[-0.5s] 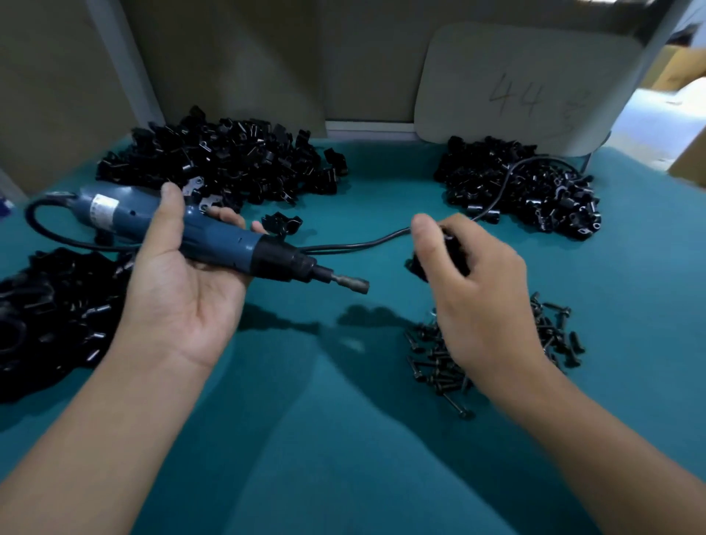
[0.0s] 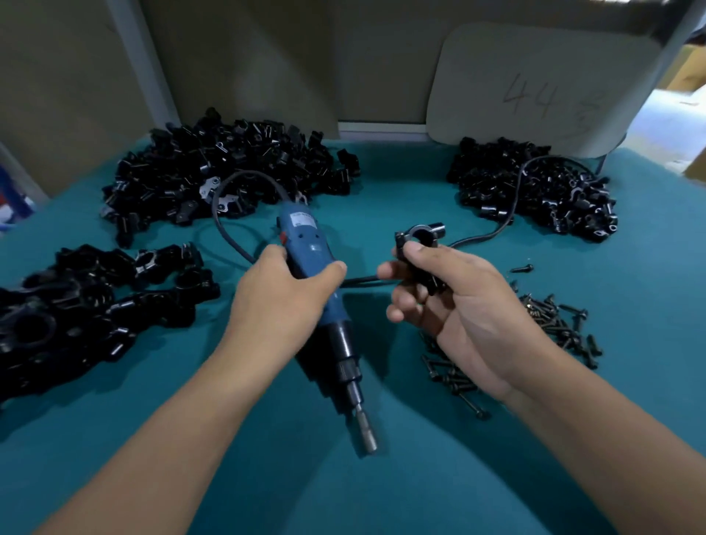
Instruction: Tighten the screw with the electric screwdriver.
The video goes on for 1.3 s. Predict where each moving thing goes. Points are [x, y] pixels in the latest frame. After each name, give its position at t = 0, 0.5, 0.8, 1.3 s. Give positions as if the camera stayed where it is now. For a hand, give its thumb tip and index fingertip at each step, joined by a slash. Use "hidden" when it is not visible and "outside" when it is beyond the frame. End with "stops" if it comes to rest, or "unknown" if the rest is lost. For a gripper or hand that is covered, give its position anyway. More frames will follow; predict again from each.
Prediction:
blue electric screwdriver: [327, 298] [315, 324] stops
black plastic clamp: [421, 254] [400, 264] [394, 274] [92, 249]
left hand: [342, 259]/[313, 267] [392, 264]/[380, 269] [375, 275]/[362, 264] [105, 250]/[73, 265]
right hand: [405, 248]/[397, 254] [402, 291]/[382, 262] [383, 283]/[376, 276] [407, 267]/[398, 251]

